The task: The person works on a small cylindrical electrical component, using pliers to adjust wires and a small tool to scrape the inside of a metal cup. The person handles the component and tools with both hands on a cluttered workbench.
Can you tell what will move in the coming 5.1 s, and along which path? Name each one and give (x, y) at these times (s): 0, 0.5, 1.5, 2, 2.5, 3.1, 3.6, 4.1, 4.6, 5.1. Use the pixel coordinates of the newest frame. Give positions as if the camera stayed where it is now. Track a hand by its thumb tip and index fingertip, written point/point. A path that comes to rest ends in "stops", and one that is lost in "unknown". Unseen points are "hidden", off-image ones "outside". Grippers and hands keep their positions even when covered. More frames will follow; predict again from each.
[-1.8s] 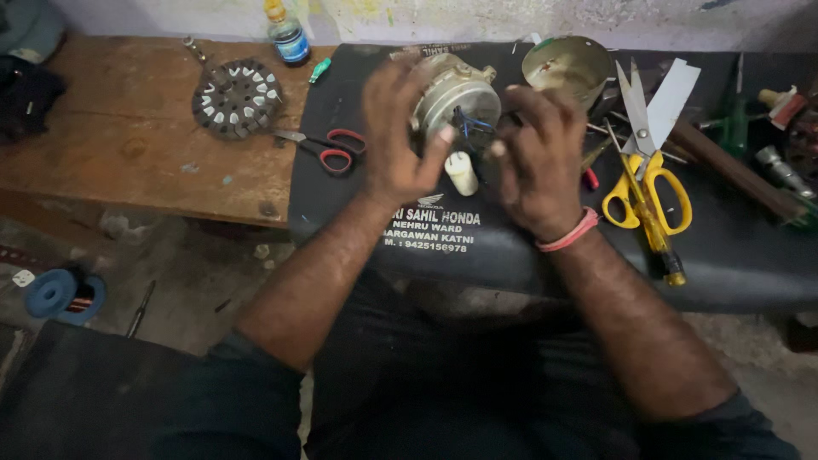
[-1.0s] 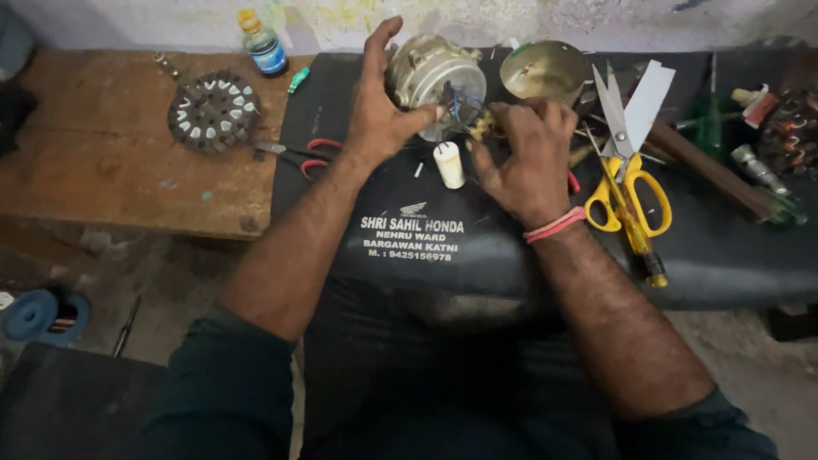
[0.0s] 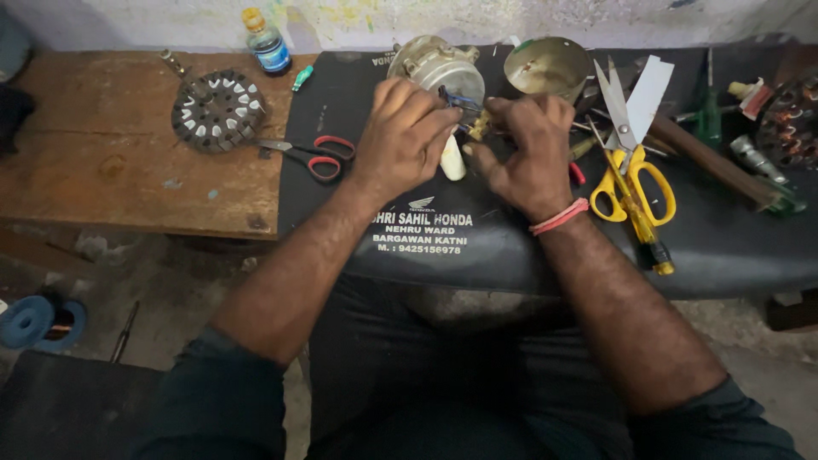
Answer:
white cylindrical capacitor: (452, 158) (449, 147) (454, 150) (452, 150) (456, 145) (456, 141) (455, 139) (455, 142) hidden hidden

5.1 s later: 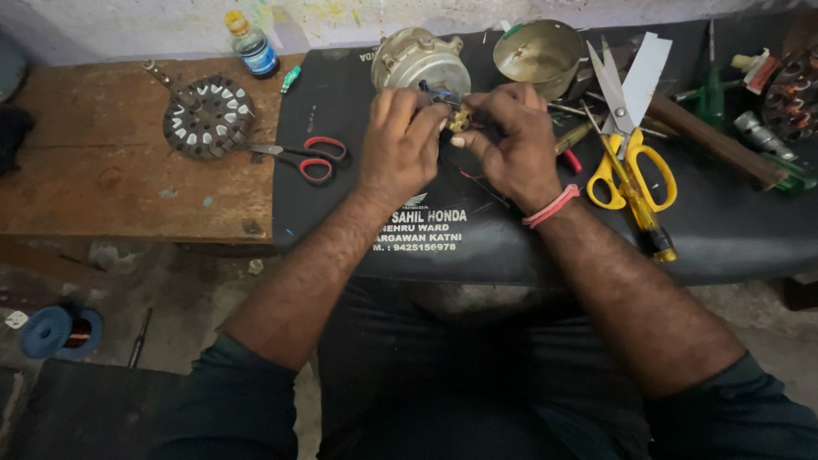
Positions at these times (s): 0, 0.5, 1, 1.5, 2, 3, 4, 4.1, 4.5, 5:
small olive-handled screwdriver: (571, 135) (571, 135) (571, 135) (571, 135) (571, 135) hidden (519, 135) (519, 136) (516, 133) (504, 128)
left hand: (441, 127)/(445, 105) (438, 123)/(446, 104) (441, 125)/(439, 107) (433, 130)/(445, 106) (451, 133)/(467, 80) (449, 131)/(462, 98) stops
right hand: (454, 144)/(469, 104) (456, 144)/(468, 106) (454, 141)/(469, 103) (453, 144)/(466, 103) (456, 139)/(471, 101) (548, 137)/(555, 119) (519, 142)/(558, 122) (520, 144)/(554, 129) (515, 139)/(550, 126) (510, 135)/(526, 123)

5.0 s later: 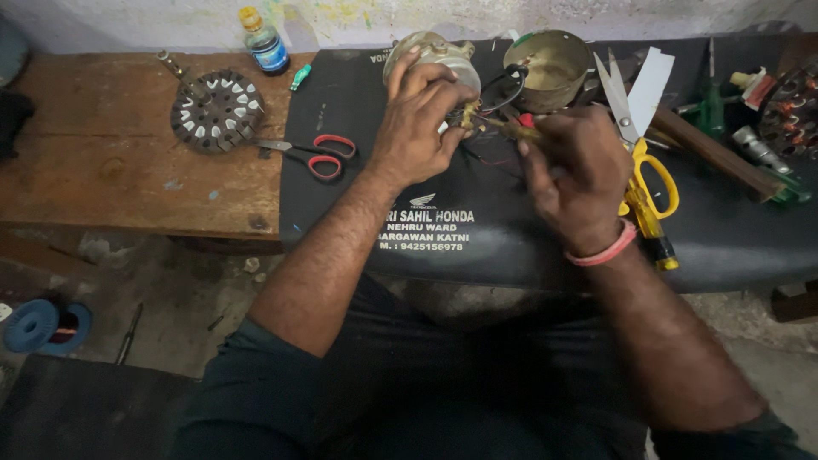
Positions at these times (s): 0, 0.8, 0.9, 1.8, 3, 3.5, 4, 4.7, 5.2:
small olive-handled screwdriver: (521, 132) (515, 124) (509, 123) (509, 122) (521, 128) (503, 125) (519, 132) (508, 126) (499, 124)
right hand: (527, 138)/(545, 126) (527, 125)/(535, 109) (524, 138)/(538, 128) (525, 130)/(533, 101) (530, 133)/(534, 115) (515, 133)/(528, 125) stops

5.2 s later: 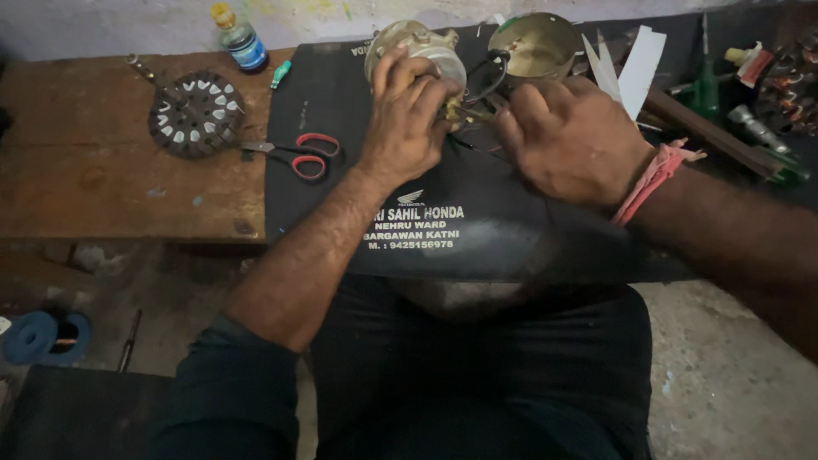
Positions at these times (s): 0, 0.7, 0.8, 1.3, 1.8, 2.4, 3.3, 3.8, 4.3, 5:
white cylindrical capacitor: hidden hidden hidden hidden (429, 128) (435, 133) (444, 140) stops
yellowish terminal block with wires: (452, 110) (451, 111) (450, 112) (449, 111) (453, 107) (459, 116) (469, 95) (469, 99) (470, 106) (466, 106)
small olive-handled screwdriver: (486, 118) (480, 117) (476, 115) (478, 115) (487, 112) (582, 154) stops
left hand: (448, 118)/(456, 86) (439, 120)/(455, 84) (445, 119)/(456, 85) (452, 121)/(454, 87) (456, 127)/(459, 81) (437, 126)/(442, 106) (436, 122)/(425, 107) (441, 126)/(434, 108) (445, 131)/(436, 116) (440, 128)/(436, 117)
right hand: (516, 136)/(517, 113) (516, 136)/(512, 103) (512, 144)/(506, 106) (503, 132)/(510, 105) (506, 130)/(527, 119) (469, 152)/(484, 102) (469, 113)/(477, 80) (470, 118)/(480, 80) (467, 124)/(473, 90) (468, 122)/(472, 102)

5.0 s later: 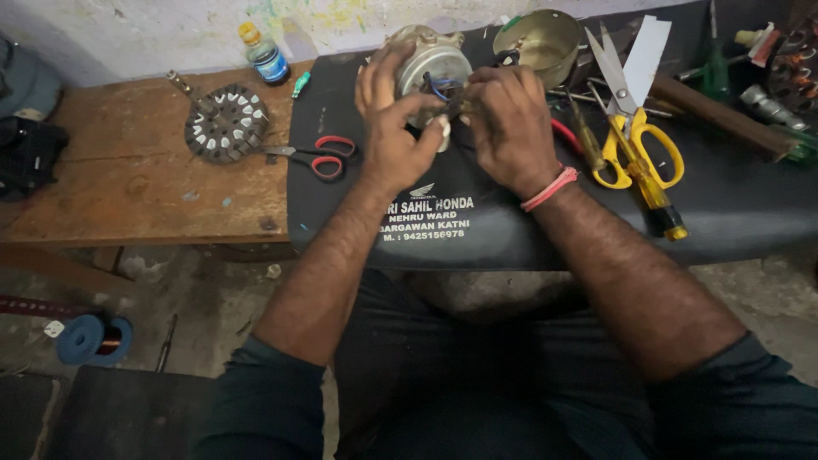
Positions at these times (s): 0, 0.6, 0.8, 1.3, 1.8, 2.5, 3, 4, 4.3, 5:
white cylindrical capacitor: (442, 134) (435, 140) (434, 137) (438, 130) (461, 134) (451, 131) (450, 131) (470, 134) stops
small olive-handled screwdriver: (588, 141) (588, 141) (588, 141) (588, 141) (588, 141) (588, 141) (588, 141) (564, 116) (555, 118) (527, 126)
left hand: (444, 122)/(438, 111) (438, 115)/(430, 109) (434, 109)/(431, 104) (442, 102)/(438, 98) (451, 124)/(451, 101) (443, 113)/(448, 97) (440, 113)/(442, 98) (454, 125)/(476, 82) (465, 116)/(477, 74) (469, 108)/(474, 73)
right hand: (468, 114)/(470, 93) (473, 111)/(474, 101) (478, 110)/(475, 99) (468, 115)/(471, 105) (467, 115)/(466, 106) (471, 117)/(470, 98) (466, 115)/(457, 103) (586, 127)/(598, 115) (577, 132)/(586, 115) (547, 141)/(551, 136)

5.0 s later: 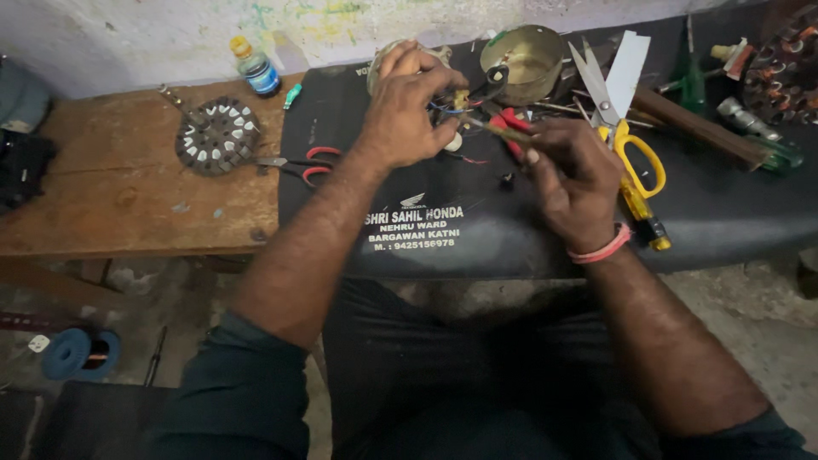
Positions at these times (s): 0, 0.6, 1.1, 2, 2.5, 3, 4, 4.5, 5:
small olive-handled screwdriver: (514, 135) (538, 141) (536, 147) (522, 138) (520, 133) (520, 97) (525, 96) stops
left hand: (458, 119)/(462, 85) (462, 136)/(472, 115) (450, 128)/(459, 124) (454, 120)/(449, 112) (452, 119)/(447, 112) (460, 116)/(463, 76) stops
right hand: (533, 149)/(537, 144) (557, 144)/(564, 135) (554, 148)/(562, 142) (535, 150)/(547, 136) (531, 146)/(545, 131) (532, 89)/(547, 78) (548, 75)/(559, 70) (537, 83)/(546, 59) (540, 82)/(549, 53)

